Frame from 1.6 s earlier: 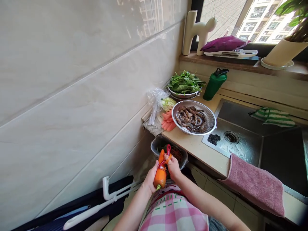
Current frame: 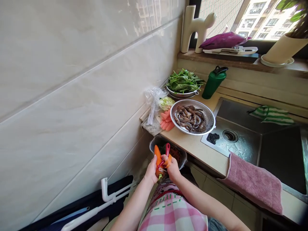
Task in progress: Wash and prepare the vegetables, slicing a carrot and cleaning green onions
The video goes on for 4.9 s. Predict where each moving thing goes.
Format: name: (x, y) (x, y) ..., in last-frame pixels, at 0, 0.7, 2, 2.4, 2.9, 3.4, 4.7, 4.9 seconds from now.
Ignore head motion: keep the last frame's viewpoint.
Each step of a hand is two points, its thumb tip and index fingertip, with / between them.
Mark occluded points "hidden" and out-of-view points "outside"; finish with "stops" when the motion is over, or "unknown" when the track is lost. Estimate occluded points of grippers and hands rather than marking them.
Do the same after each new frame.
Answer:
orange carrot: (158, 162) (156, 181) (161, 174) (152, 178) (159, 162) (161, 167) stops
red vegetable peeler: (166, 158) (165, 154) (166, 152) (167, 155) (168, 158) (165, 158) stops
left hand: (157, 155)/(163, 157) (152, 169)/(161, 177) (157, 162)/(165, 167) (148, 171)/(157, 177) (157, 155)/(162, 156) (160, 159)/(163, 158) stops
right hand: (164, 155)/(163, 159) (166, 149)/(165, 151) (164, 150)/(164, 154) unknown

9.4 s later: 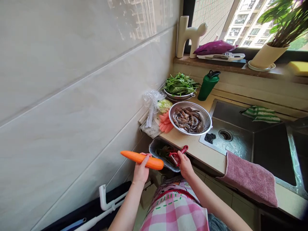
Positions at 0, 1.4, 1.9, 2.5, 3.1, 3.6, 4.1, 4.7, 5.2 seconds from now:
orange carrot: (143, 160) (157, 179) (157, 177) (157, 180) (159, 176) (158, 174) (158, 176) (157, 174) (158, 173)
red vegetable peeler: (178, 156) (173, 149) (171, 150) (171, 150) (173, 149) (176, 147) (173, 148) (179, 149) (172, 148)
left hand: (148, 157)/(145, 155) (169, 168)/(164, 158) (165, 170)/(165, 164) (163, 171)/(165, 163) (169, 167)/(163, 156) (167, 165)/(165, 160) (169, 163)/(166, 155) (163, 163)/(166, 163) (163, 161)/(165, 158)
right hand: (178, 151)/(177, 154) (170, 148)/(170, 151) (172, 147)/(169, 151) (170, 146)/(167, 150) (172, 146)/(170, 150) (172, 148)/(173, 151) (171, 147)/(170, 150) (176, 148)/(175, 150) (171, 147)/(169, 150)

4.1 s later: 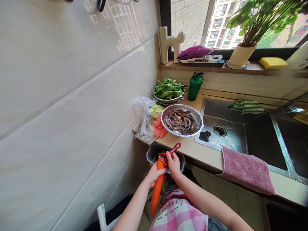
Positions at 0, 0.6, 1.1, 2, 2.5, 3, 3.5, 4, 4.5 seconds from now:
orange carrot: (158, 184) (157, 182) (158, 181) (158, 183) (156, 180) (155, 174) (156, 174) (161, 168) (156, 171)
left hand: (168, 169)/(164, 161) (161, 169)/(164, 169) (161, 167)/(163, 164) (161, 168)/(164, 168) (166, 172)/(164, 164) (165, 170)/(162, 163) (163, 171)/(160, 162) (165, 170)/(163, 163) (162, 169)/(161, 161)

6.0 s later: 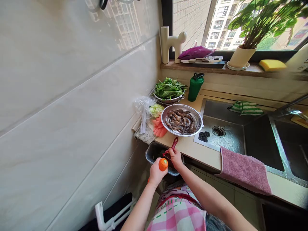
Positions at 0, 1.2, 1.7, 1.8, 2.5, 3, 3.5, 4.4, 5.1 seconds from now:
orange carrot: (162, 166) (152, 170) (160, 169) (161, 168) (159, 171) (161, 169) (161, 171) (157, 177) (159, 172)

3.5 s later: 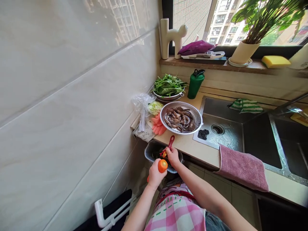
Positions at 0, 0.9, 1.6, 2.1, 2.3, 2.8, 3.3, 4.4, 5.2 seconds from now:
orange carrot: (160, 168) (157, 174) (158, 170) (159, 169) (161, 169) (157, 170) (152, 169) (158, 168) (157, 179)

